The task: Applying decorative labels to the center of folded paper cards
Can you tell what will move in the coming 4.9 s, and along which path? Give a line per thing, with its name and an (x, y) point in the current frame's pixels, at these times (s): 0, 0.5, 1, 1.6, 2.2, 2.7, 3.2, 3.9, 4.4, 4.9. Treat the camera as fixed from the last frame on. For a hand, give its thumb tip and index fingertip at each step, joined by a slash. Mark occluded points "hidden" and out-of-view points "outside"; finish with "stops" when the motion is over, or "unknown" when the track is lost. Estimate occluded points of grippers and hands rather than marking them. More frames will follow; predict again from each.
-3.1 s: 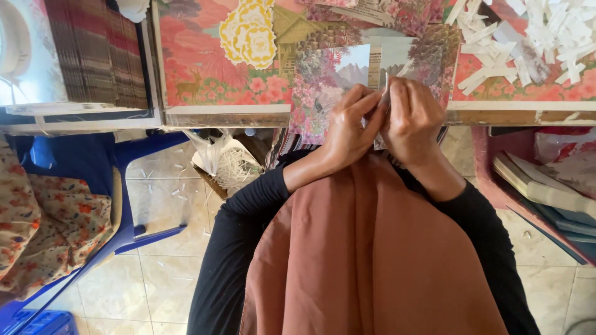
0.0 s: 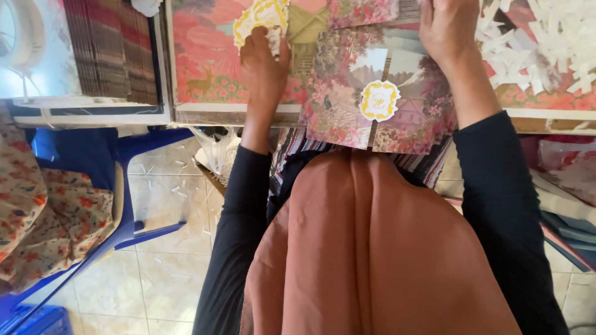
white and gold ornate label: (268, 37) (259, 45) (266, 53) (386, 132) (396, 130) (409, 91) (388, 87) (380, 94) stops
folded floral landscape card: hidden outside (383, 40) (384, 96) stops
left hand: (280, 42)/(268, 35) (256, 52)/(257, 56) (264, 60)/(267, 58) (375, 133)/(372, 139) (388, 137)/(385, 144) (398, 111)/(395, 120) (384, 111)/(381, 96) (364, 88)/(361, 89) (370, 92)/(351, 100) (368, 108)/(370, 84)

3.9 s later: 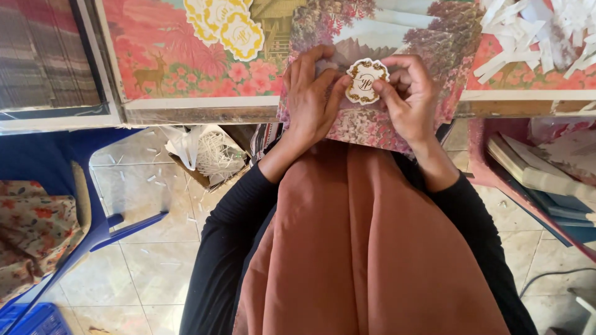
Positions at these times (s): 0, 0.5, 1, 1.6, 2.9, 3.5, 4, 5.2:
white and gold ornate label: hidden hidden hidden hidden (205, 7) (345, 88) (354, 94) (367, 52)
folded floral landscape card: hidden hidden hidden outside (358, 81) stops
left hand: (347, 78)/(343, 76) (354, 79)/(332, 90) (352, 98)/(353, 70) (348, 99)/(347, 71) (211, 31)/(208, 33) (327, 103)/(326, 98) (348, 108)/(342, 122) (354, 84)/(353, 93)

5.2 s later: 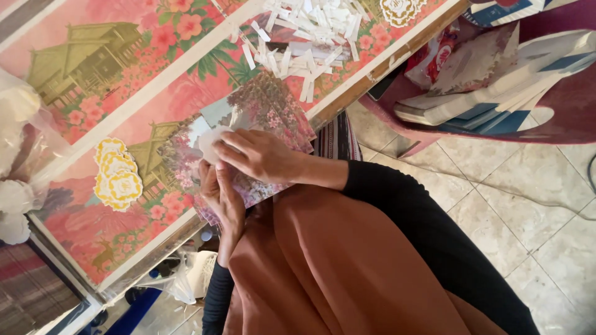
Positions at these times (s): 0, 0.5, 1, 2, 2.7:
white and gold ornate label: (214, 144) (574, 50) (407, 103) (234, 157) (233, 162)
left hand: (219, 166)/(234, 168) (243, 166)/(223, 152) (248, 167)/(233, 151) (207, 171)/(222, 165) (219, 171)/(223, 178)
right hand: (225, 154)/(222, 150) (570, 47)/(595, 37) (559, 33)/outside (245, 155)/(233, 136) (243, 155)/(228, 142)

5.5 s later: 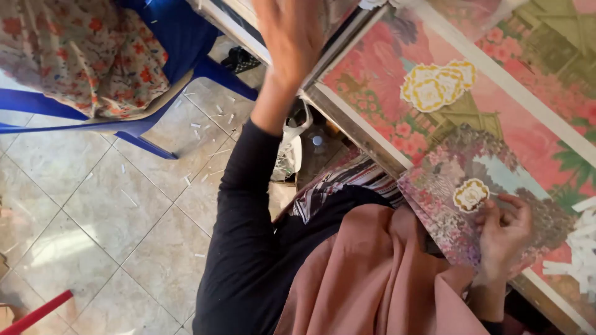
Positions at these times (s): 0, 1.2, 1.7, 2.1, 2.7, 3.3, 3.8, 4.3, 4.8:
stack of folded floral cards: hidden (308, 2) (444, 92) outside outside stops
roll of tape: hidden (391, 95) (391, 95) (391, 95) (391, 95) (386, 56) (386, 34) stops
left hand: (293, 4)/outside outside (366, 83)/(380, 46) (558, 82)/(567, 39) unknown
right hand: (493, 199)/(498, 200) outside (535, 127)/(559, 79) outside unknown

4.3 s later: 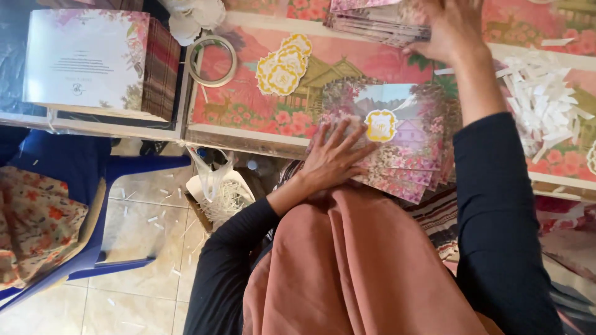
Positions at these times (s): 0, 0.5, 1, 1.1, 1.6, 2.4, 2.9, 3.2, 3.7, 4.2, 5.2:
white and gold ornate label: hidden hidden hidden hidden hidden (279, 69) (274, 82) (327, 74) (402, 116) (391, 89) (377, 130)
left hand: (366, 172)/(376, 144) (305, 107)/(297, 115) (272, 100)/(274, 86) (268, 105)/(273, 82) (305, 84)/(283, 67) (275, 80)/(274, 67) (255, 74)/(263, 69) (315, 82)/(321, 94) (400, 135)/(403, 135) (386, 109)/(388, 105) (367, 128)/(356, 133)

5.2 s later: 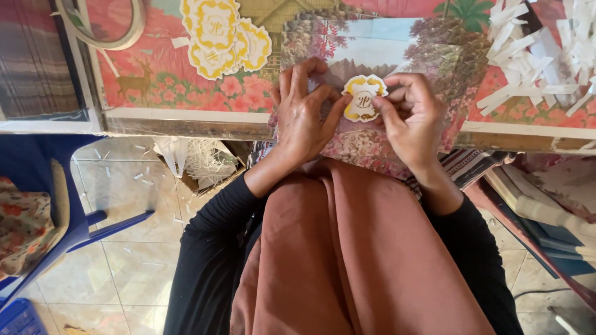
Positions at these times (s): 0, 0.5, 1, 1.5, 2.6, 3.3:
white and gold ornate label: hidden hidden (211, 26) (204, 15) (400, 95) (392, 97)
folded floral landscape card: hidden hidden outside (365, 97) (369, 103) (369, 103)
left hand: (350, 97)/(337, 101) (349, 97)/(327, 100) (257, 43)/(205, 20) (180, 21)/(196, 38) (391, 119)/(401, 95) (348, 112)/(342, 74)
right hand: (374, 94)/(386, 85) (371, 90)/(380, 74) outside (367, 181)/(390, 117) (415, 89)/(414, 84) (402, 102)/(412, 102)

